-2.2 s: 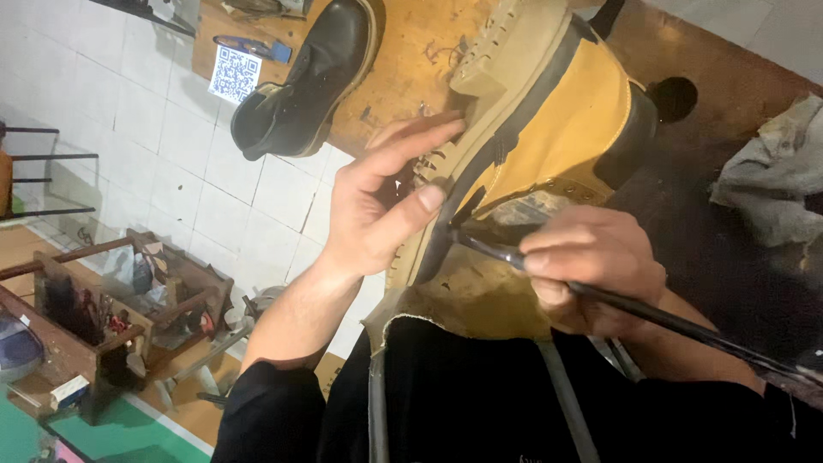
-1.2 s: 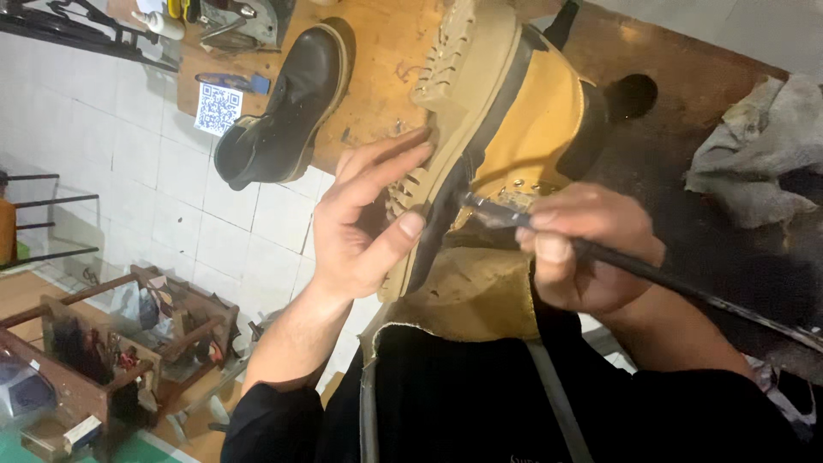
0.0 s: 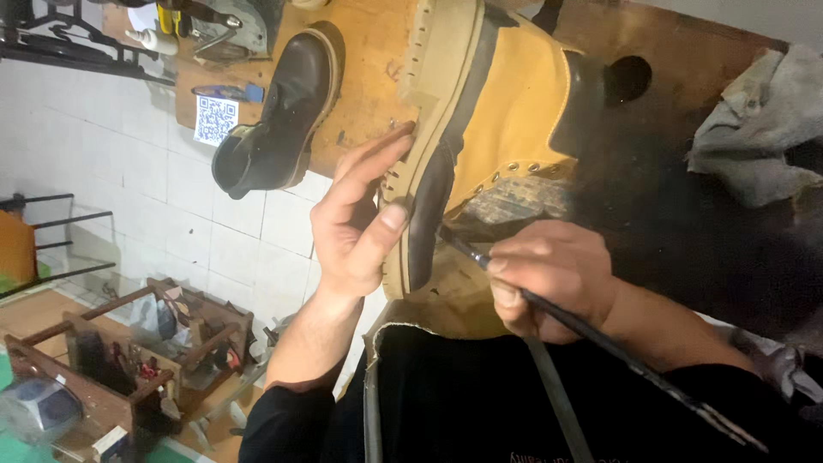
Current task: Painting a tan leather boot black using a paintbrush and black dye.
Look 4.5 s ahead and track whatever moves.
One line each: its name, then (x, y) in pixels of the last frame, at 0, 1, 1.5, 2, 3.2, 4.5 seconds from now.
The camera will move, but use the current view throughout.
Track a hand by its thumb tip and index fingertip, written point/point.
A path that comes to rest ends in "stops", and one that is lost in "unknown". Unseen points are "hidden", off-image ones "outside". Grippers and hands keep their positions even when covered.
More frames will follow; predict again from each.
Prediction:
tan boot with black-painted toe: (482, 129) (471, 141) (469, 137) (470, 136) (465, 140) (468, 147)
long black paintbrush: (604, 341) (551, 360) (538, 352) (565, 329) (561, 312) (607, 286)
left hand: (401, 207)/(404, 146) (370, 200)/(382, 144) (370, 196)/(381, 142) (375, 195)/(388, 141) (363, 186)/(388, 144) (363, 195)/(394, 149)
right hand: (503, 292)/(499, 262) (494, 303)/(475, 285) (487, 296)/(473, 283) (487, 290)/(471, 270) (491, 281)/(471, 260) (507, 256)/(489, 274)

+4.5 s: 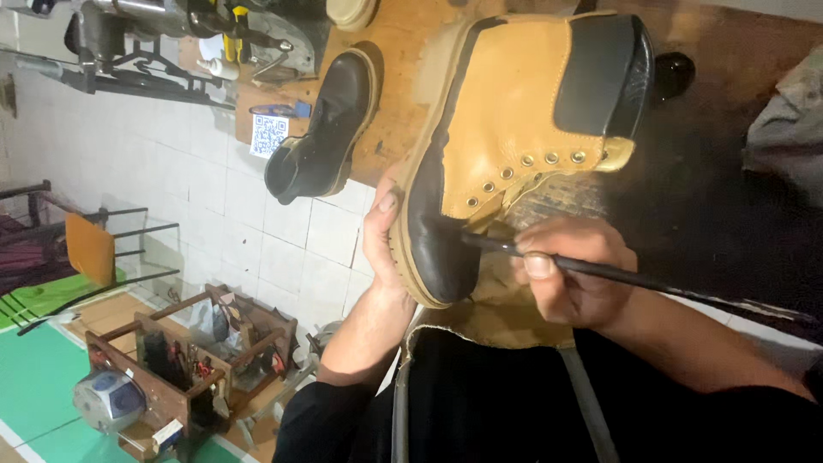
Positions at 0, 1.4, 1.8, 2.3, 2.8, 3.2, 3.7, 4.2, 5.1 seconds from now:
tan boot with black-painted toe: (495, 148) (505, 151) (494, 149) (476, 153) (481, 255) (432, 305) (424, 284) (394, 255) (464, 188)
long black paintbrush: (637, 279) (632, 308) (631, 325) (667, 325) (709, 182) (549, 381) outside (473, 428) (753, 52)
left hand: (394, 195)/(423, 152) (401, 200)/(428, 157) (384, 202)/(415, 158) (376, 199)/(399, 178) (392, 218)/(437, 210) (373, 240)/(430, 250) (326, 227)/(424, 181) (326, 188)/(370, 159) (396, 129)/(452, 113)
right hand: (531, 249)/(515, 269) (523, 264)/(521, 289) (525, 284)/(518, 297) (645, 338)/(644, 315) (700, 180)/(679, 151) (510, 461)/(512, 366) (454, 392)/(513, 398) (433, 406)/(500, 359) (699, 46)/(702, 53)

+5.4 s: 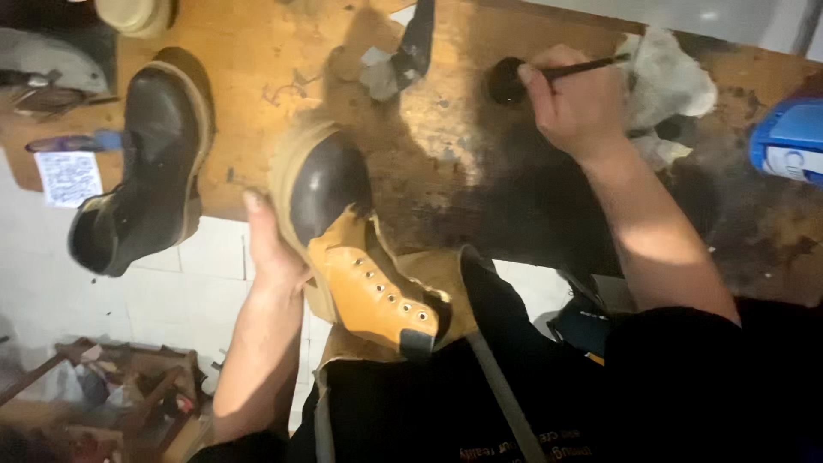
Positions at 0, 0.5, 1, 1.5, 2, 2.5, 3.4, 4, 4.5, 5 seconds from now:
tan boot with black-painted toe: (350, 244) (354, 267) (347, 273) (323, 292) (324, 287) (325, 290) (330, 289) (322, 307) (321, 312) (330, 312)
long black paintbrush: (568, 69) (618, 192) (480, 373) (442, 397) (433, 395) (453, 380) (454, 389) (475, 369) (455, 396) (534, 336)
left hand: (251, 200)/(299, 162) (254, 205)/(325, 173) (264, 213)/(319, 185) (236, 226)/(316, 204) (223, 218)/(285, 175) (224, 223)/(274, 175) (228, 224)/(281, 174) (235, 238)/(305, 208) (225, 241)/(306, 217) (242, 254)/(316, 212)
right hand: (525, 71)/(532, 71) (648, 170)/(605, 169) (396, 347)/(390, 326) (374, 372)/(366, 361) (373, 365)/(365, 354) (396, 345)/(393, 336) (383, 370)/(375, 356) (411, 344)/(401, 323) (380, 375)/(371, 354) (466, 315)/(476, 290)

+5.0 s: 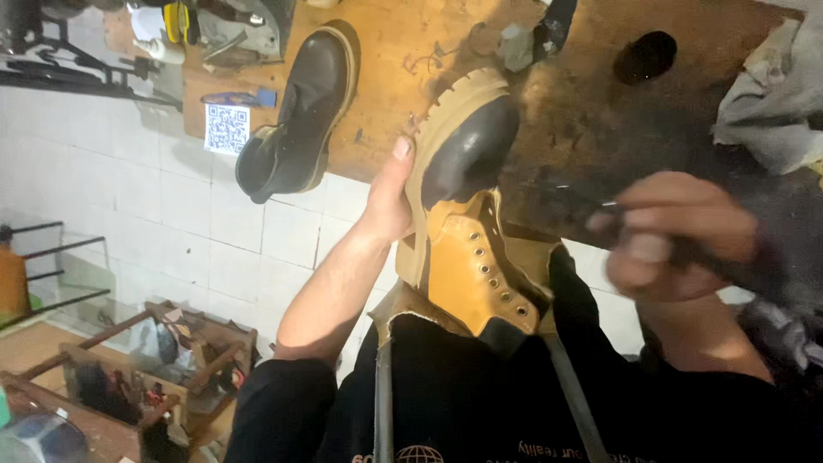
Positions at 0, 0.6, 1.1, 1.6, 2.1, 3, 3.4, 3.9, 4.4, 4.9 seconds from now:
tan boot with black-painted toe: (465, 221) (455, 201) (413, 158) (502, 146) (526, 149) (528, 153) (527, 157) (528, 159) stops
long black paintbrush: (694, 255) (771, 67) (720, 50) (757, 62) (711, 264) (642, 309) (645, 303) (649, 305) (646, 305) (635, 315)
left hand: (406, 144)/(466, 127) (383, 172)/(426, 124) (347, 127)/(346, 137) (482, 77)/(477, 27) (528, 98)/(508, 28) (530, 110)/(502, 38) (542, 114)/(509, 34) (547, 115)/(514, 35) (549, 115)/(509, 34) (553, 118)/(511, 40)
right hand: (611, 234)/(624, 210) (708, 58)/(711, 55) (671, 52)/(671, 51) (782, 56)/(760, 67) (640, 216)/(651, 210) (576, 272)/(582, 255) (582, 263)/(589, 241) (582, 261)/(586, 239) (583, 266)/(585, 237) (577, 277)/(575, 249)

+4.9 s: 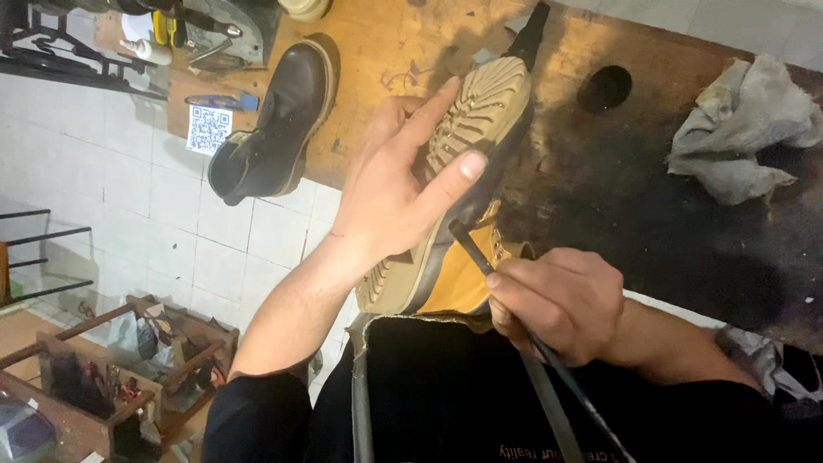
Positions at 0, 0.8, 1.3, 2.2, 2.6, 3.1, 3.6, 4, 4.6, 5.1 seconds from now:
tan boot with black-painted toe: (457, 199) (463, 203) (462, 205) (477, 206) (474, 207) (473, 205) (478, 204) (484, 204) (479, 204) (432, 205)
long black paintbrush: (543, 347) (547, 354) (555, 358) (583, 358) (578, 365) (608, 335) (598, 335) (625, 316) (648, 295) (687, 250)
left hand: (474, 162)/(451, 83) (484, 164)/(461, 86) (481, 162)/(458, 88) (483, 166)/(466, 92) (478, 167)/(461, 93) (471, 167)/(461, 95) (465, 169)/(467, 100) (460, 179)/(473, 100) (454, 169)/(469, 93) (367, 152)/(407, 126)
right hand: (496, 308)/(495, 282) (500, 311)/(505, 291) (503, 306)/(507, 293) (514, 304)/(516, 292) (508, 322)/(505, 299) (537, 282)/(529, 264) (524, 287)/(511, 271) (539, 268)/(531, 250) (556, 244)/(541, 231) (649, 235)/(630, 226)

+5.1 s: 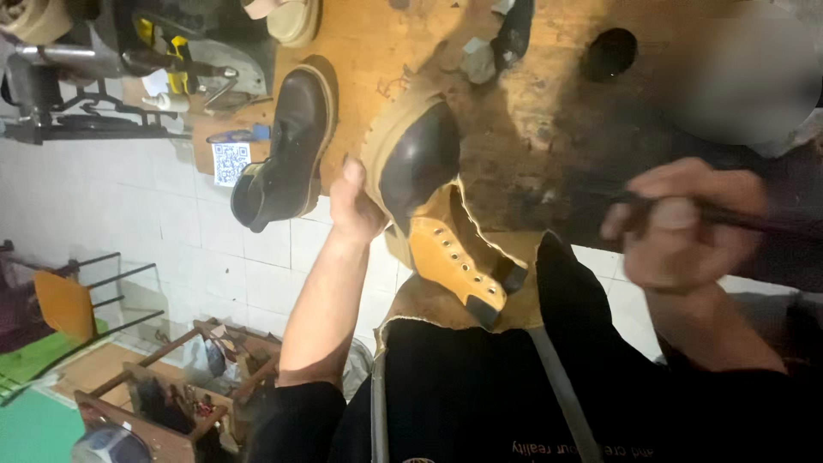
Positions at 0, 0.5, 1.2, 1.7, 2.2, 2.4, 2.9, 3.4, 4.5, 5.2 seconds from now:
tan boot with black-painted toe: (431, 206) (415, 194) (437, 177) (436, 181) (454, 196) (443, 195) (446, 198) (434, 202) stops
long black paintbrush: (707, 215) (797, 130) (691, 37) (727, 70) (535, 211) (535, 230) (537, 231) (545, 270) (557, 295) (553, 286)
left hand: (356, 164)/(394, 131) (324, 152)/(413, 111) (344, 129)/(427, 93) (361, 130)/(427, 93) (387, 132)/(426, 123) (381, 131)/(425, 129) (383, 133)/(409, 151) (358, 144)/(418, 120) (352, 152)/(403, 116) (353, 150)/(398, 112)
right hand: (660, 205)/(641, 197) (726, 112)/(743, 104) (638, 47)/(643, 47) (701, 67)/(693, 59) (470, 212)/(467, 206) (480, 224)/(478, 215) (478, 230)/(483, 220) (484, 253)/(475, 238) (489, 255)/(489, 253) (490, 257)/(486, 244)

